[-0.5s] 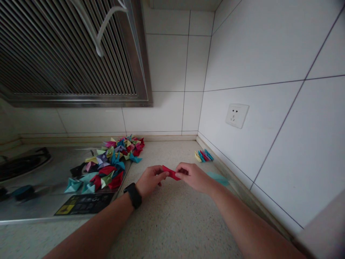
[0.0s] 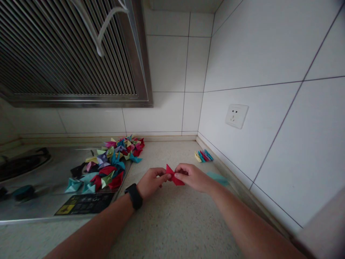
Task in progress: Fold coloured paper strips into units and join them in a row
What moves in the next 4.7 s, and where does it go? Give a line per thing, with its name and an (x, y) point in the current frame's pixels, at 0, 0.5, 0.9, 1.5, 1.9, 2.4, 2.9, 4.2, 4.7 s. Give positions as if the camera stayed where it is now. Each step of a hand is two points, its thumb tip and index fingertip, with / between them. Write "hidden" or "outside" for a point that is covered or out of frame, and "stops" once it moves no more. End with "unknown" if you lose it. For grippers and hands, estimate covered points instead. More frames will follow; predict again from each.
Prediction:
red folded paper unit: (174, 176) (174, 174) (175, 178) (174, 178) (173, 175) (173, 177) (172, 176) (174, 183) (175, 189)
left hand: (171, 175)/(171, 180) (172, 176)/(172, 184) (173, 181)/(170, 188) (171, 184)/(169, 188) (172, 182)/(170, 190) (173, 186)/(168, 192) (172, 183)/(171, 192) (171, 174)/(171, 183) (172, 177)/(172, 187)
right hand: (176, 175)/(176, 177) (176, 176)/(176, 180) (176, 179)/(175, 183) (175, 179)/(174, 183) (175, 176)/(178, 182) (175, 179)/(179, 186) (175, 177)/(182, 183) (172, 174)/(175, 184) (172, 175)/(174, 178)

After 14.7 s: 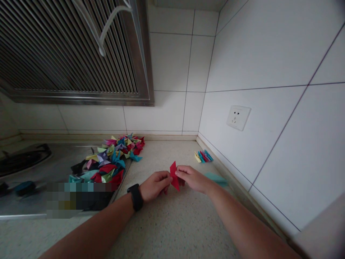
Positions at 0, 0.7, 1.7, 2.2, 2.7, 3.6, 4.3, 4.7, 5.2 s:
red folded paper unit: (174, 176) (174, 177) (173, 182) (172, 174) (169, 167) (196, 157) stops
left hand: (173, 178)/(171, 186) (172, 175)/(171, 182) (171, 170)/(171, 178) (170, 171)/(170, 174) (167, 165)/(166, 168) (173, 176)/(174, 178) (174, 179)/(175, 182) stops
right hand: (174, 172)/(176, 179) (174, 174)/(176, 179) (174, 178)/(175, 182) (175, 177)/(176, 180) (178, 175)/(179, 177) (200, 163)/(202, 164) stops

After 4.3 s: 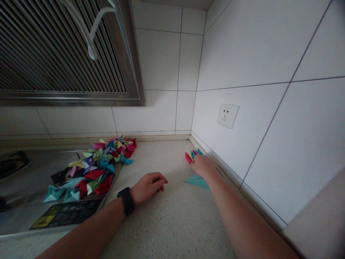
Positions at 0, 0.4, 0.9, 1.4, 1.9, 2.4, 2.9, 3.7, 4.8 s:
blue folded paper unit: (126, 160) (126, 160) (126, 160) (126, 160) (126, 160) (126, 160) (126, 160) (126, 160) (145, 164)
left hand: (166, 181)/(167, 184) (166, 182)/(167, 185) (165, 182)/(168, 186) (166, 183)/(168, 186) (166, 184)/(168, 187) (165, 185)/(167, 190) (165, 188)/(168, 190) (161, 190)/(160, 189) (144, 171)/(149, 162)
right hand: (193, 161)/(196, 164) (192, 160)/(195, 162) (192, 161)/(196, 163) (192, 161)/(195, 163) (188, 159)/(196, 163) (168, 175)/(170, 176) (174, 175)/(175, 177) (169, 188)/(168, 189) (171, 182)/(168, 182)

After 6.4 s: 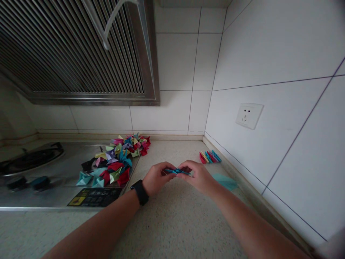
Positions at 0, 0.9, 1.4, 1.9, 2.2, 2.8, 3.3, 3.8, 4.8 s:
blue folded paper unit: (177, 171) (177, 170) (177, 170) (178, 177) (179, 181) (178, 185) (177, 186) (177, 186) (176, 177)
left hand: (176, 175)/(176, 171) (175, 171)/(171, 173) (176, 171)/(172, 172) (178, 180)/(178, 179) (178, 184)/(178, 184) (175, 188)/(176, 186) (175, 188)/(173, 186) (174, 189)/(170, 186) (175, 181)/(176, 177)
right hand: (178, 175)/(178, 171) (179, 173)/(178, 177) (180, 172)/(178, 178) (180, 181)/(180, 183) (181, 184)/(179, 183) (183, 187)/(181, 186) (183, 187)/(182, 187) (183, 187)/(182, 187) (183, 177)/(182, 178)

